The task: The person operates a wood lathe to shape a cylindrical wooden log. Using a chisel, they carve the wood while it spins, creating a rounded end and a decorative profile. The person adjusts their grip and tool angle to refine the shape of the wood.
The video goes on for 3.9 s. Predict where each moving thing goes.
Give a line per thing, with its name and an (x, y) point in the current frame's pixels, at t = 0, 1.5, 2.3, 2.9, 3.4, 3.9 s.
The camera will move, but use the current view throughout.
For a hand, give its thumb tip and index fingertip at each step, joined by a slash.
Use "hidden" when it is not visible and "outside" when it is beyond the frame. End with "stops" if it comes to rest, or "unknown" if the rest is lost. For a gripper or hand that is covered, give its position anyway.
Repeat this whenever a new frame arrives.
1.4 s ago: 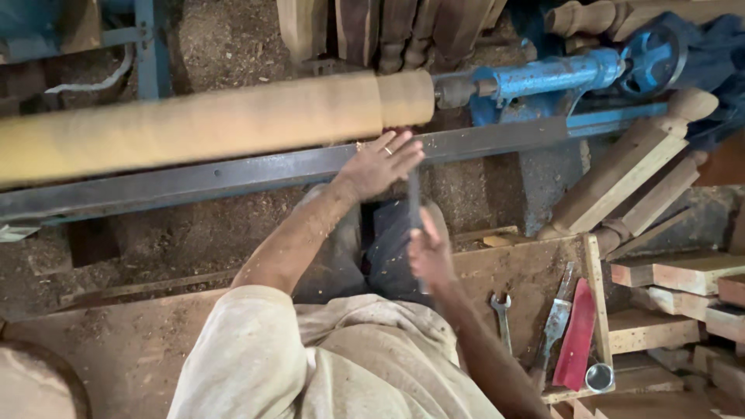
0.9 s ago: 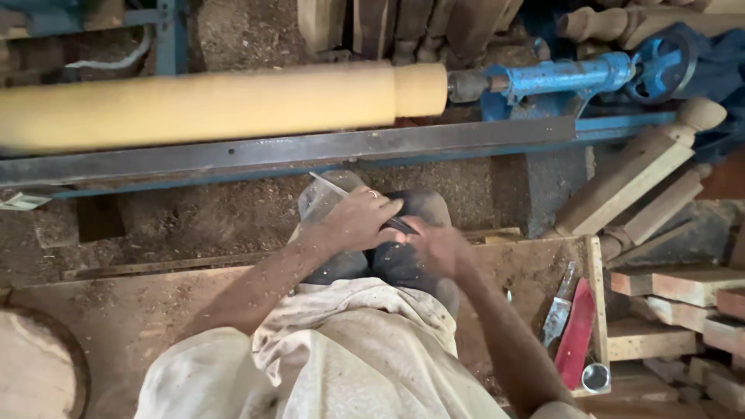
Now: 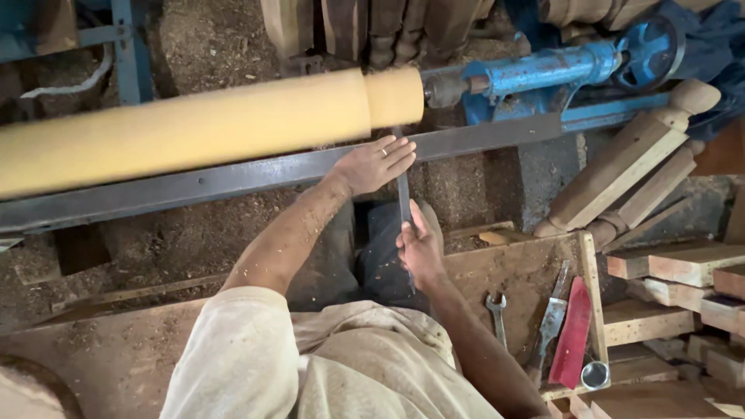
right hand: (404, 226)/(409, 202) (398, 225)/(404, 203) (413, 222)/(414, 197) (419, 220)/(419, 198) (404, 221)/(410, 198) (417, 220)/(419, 196)

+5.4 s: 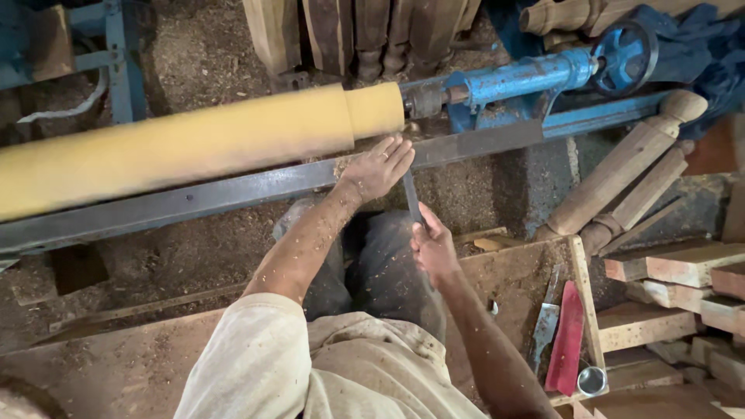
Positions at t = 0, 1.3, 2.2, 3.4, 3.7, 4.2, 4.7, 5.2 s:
long flat steel chisel: (414, 205) (419, 205) (424, 206) (416, 204) (415, 206) (415, 205) (422, 201) (429, 199)
right hand: (414, 227)/(416, 204) (421, 228)/(421, 206) (428, 226)/(425, 202) (417, 226)/(418, 204) (415, 227)/(417, 206) (414, 225)/(417, 203) (431, 226)/(430, 204) (435, 218)/(432, 198)

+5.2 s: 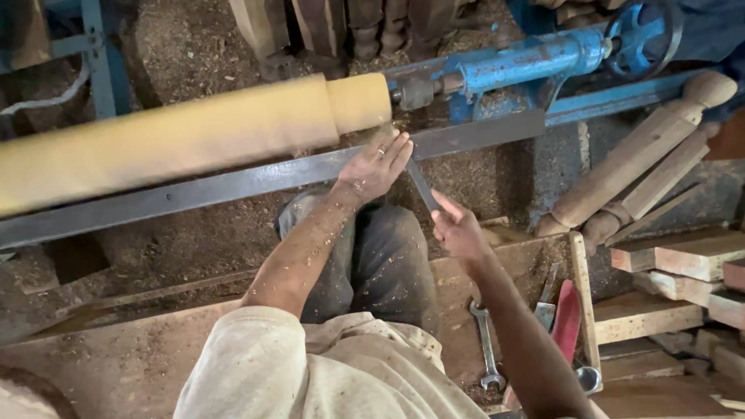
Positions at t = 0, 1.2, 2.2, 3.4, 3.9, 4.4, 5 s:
right hand: (432, 215)/(431, 192) (417, 214)/(418, 190) (425, 212)/(426, 188) (422, 210)/(425, 187) (418, 208)/(420, 185) (417, 206)/(420, 184) (419, 203)/(419, 179)

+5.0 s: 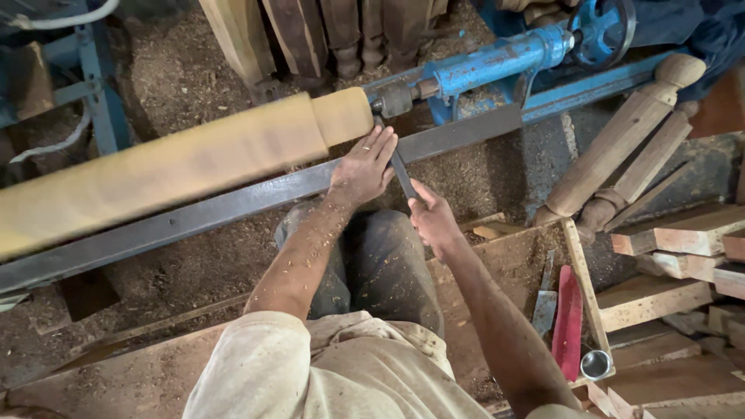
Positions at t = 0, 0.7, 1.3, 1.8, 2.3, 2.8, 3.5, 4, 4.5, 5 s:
long flat steel chisel: (409, 189) (405, 195) (404, 199) (395, 204) (394, 207) (403, 199) (365, 219) (389, 201) (388, 215) (382, 213)
left hand: (391, 170)/(392, 134) (380, 169)/(388, 148) (382, 170)/(389, 150) (376, 171)/(386, 148) (367, 178)/(373, 156) (366, 178)/(369, 156) (397, 262)/(393, 219) (395, 208)/(404, 218) (364, 183)/(374, 165) (356, 183)/(366, 161)
right hand: (411, 202)/(409, 179) (411, 217)/(409, 193) (410, 222)/(409, 199) (395, 222)/(397, 200) (399, 228)/(400, 203) (415, 218)/(410, 197) (390, 245)/(385, 218) (401, 247)/(404, 227) (396, 242)/(394, 227) (391, 243)/(393, 216)

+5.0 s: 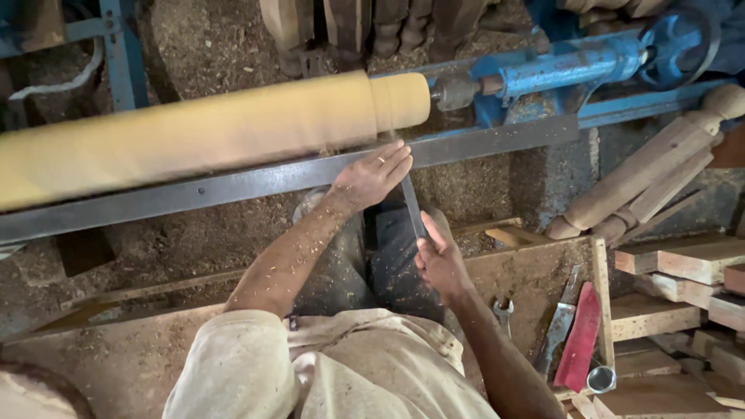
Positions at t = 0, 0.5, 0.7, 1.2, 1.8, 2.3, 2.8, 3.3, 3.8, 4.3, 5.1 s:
long flat steel chisel: (414, 212) (414, 209) (419, 210) (405, 210) (415, 209) (416, 211) (415, 212) (423, 210) (433, 205) (410, 211) (421, 209)
right hand: (419, 243)/(421, 216) (416, 239)/(420, 212) (421, 238)/(423, 211) (406, 237)/(411, 211) (415, 235)/(419, 208) (418, 233)/(420, 206) (414, 239)/(420, 212) (426, 234)/(429, 205) (437, 226)/(437, 197) (408, 236)/(415, 209) (421, 230)/(425, 202)

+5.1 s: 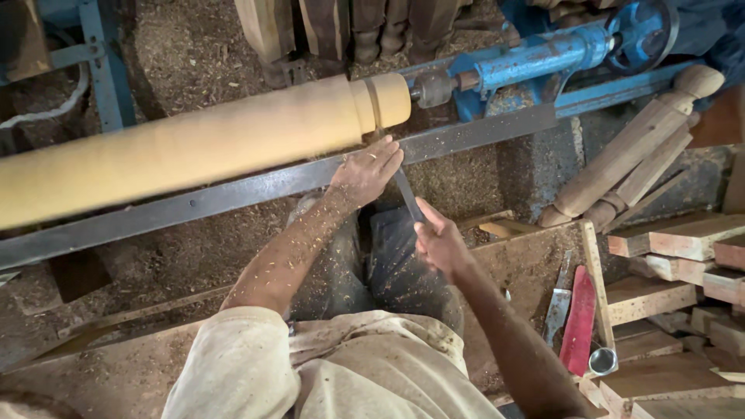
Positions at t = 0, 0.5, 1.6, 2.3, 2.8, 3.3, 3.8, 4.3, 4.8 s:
long flat steel chisel: (413, 206) (420, 203) (402, 211) (399, 212) (401, 212) (401, 207) (413, 204) stops
right hand: (415, 227)/(416, 199) (426, 223)/(423, 194) (403, 238)/(407, 210) (398, 241)/(405, 213) (400, 237)/(405, 209) (403, 230)/(406, 203) (416, 226)/(418, 198) (428, 232)/(424, 205) (428, 231)/(422, 203)

